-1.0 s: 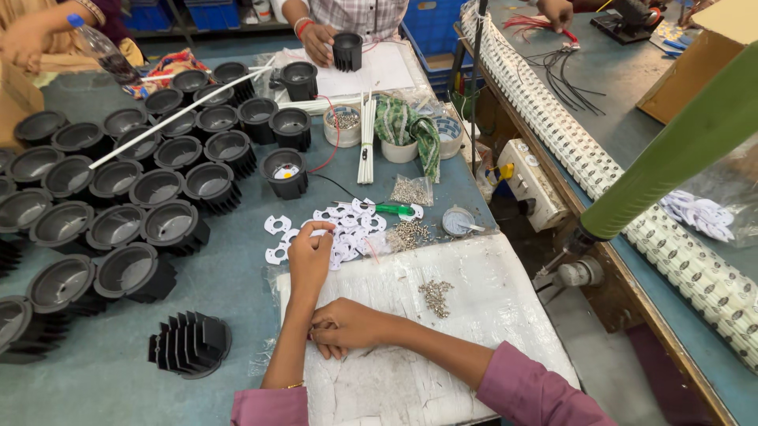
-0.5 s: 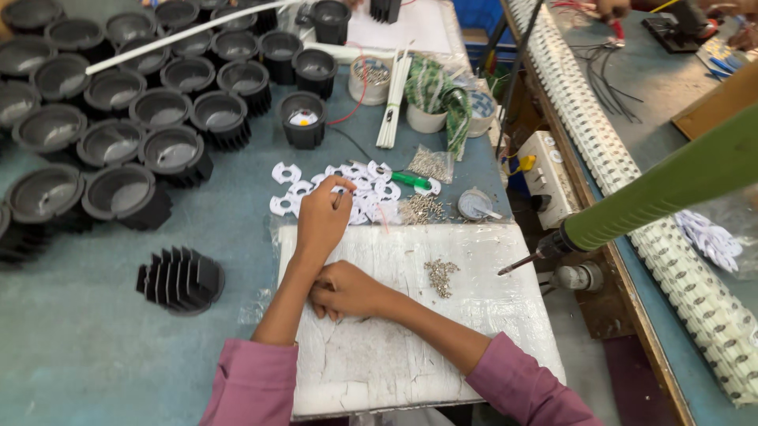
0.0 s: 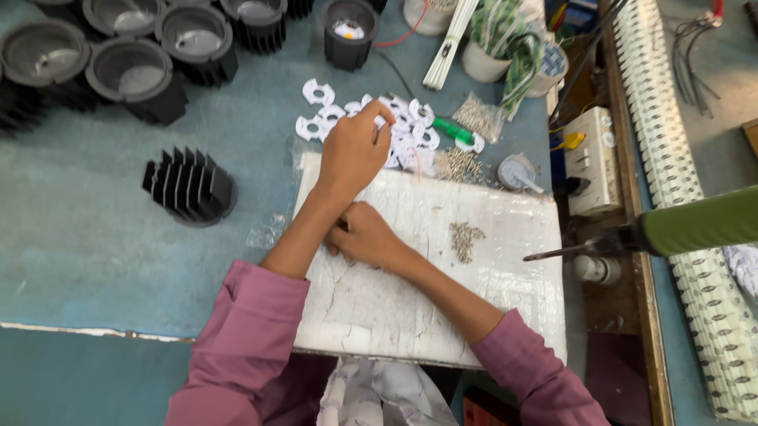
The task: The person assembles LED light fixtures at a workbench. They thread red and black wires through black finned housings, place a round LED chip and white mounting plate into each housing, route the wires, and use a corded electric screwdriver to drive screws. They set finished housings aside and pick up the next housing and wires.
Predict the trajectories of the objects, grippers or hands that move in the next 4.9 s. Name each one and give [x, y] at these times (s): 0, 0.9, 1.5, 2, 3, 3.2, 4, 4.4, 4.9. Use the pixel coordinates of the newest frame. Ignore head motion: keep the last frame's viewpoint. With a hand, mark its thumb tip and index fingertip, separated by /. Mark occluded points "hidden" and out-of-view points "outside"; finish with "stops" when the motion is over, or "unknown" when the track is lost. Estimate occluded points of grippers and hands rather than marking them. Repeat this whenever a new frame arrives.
bundle of LED chips with red and black wires: hidden hidden hidden hidden outside outside [312, 94] [282, 156] [256, 180]
left hand: [386, 128]/[387, 122] [387, 122]/[384, 117] [378, 127]/[377, 118] [345, 89]/[343, 76] [405, 12]/[398, 12] outside/[392, 11] unknown
right hand: [330, 233]/[323, 237] [329, 225]/[327, 237] [365, 337]/[357, 322] [371, 332]/[368, 316] [383, 328]/[382, 312] [384, 327]/[382, 311] [385, 339]/[384, 325] [382, 334]/[381, 321] [376, 320]/[374, 298]

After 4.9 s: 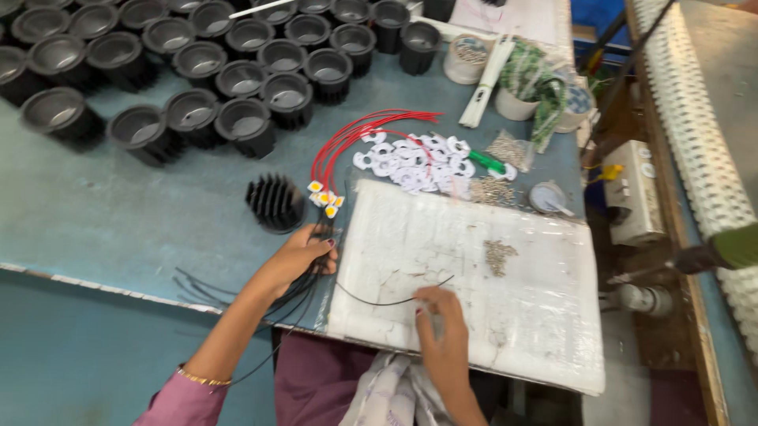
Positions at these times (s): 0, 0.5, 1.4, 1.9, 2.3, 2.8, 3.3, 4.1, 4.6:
bundle of LED chips with red and black wires: [324, 200] [312, 185] stops
single LED chip with red and black wires: hidden hidden hidden hidden hidden [327, 191] [344, 177] [332, 246] [367, 280]
left hand: [330, 242]/[335, 233] [317, 220]/[327, 217] [326, 223]/[333, 215] [319, 226]/[325, 222] [280, 251]/[283, 240] [269, 249]/[273, 240] [267, 250]/[271, 240] [332, 256]/[339, 260] [368, 286]/[372, 281]
right hand: [419, 315]/[417, 295] [300, 321]/[296, 276] [294, 295]/[305, 262] [271, 351]/[264, 354] [338, 321]/[329, 322] [337, 191]/[335, 186] [354, 173]/[351, 175] [467, 149]/[455, 140] [537, 26]/[539, 40]

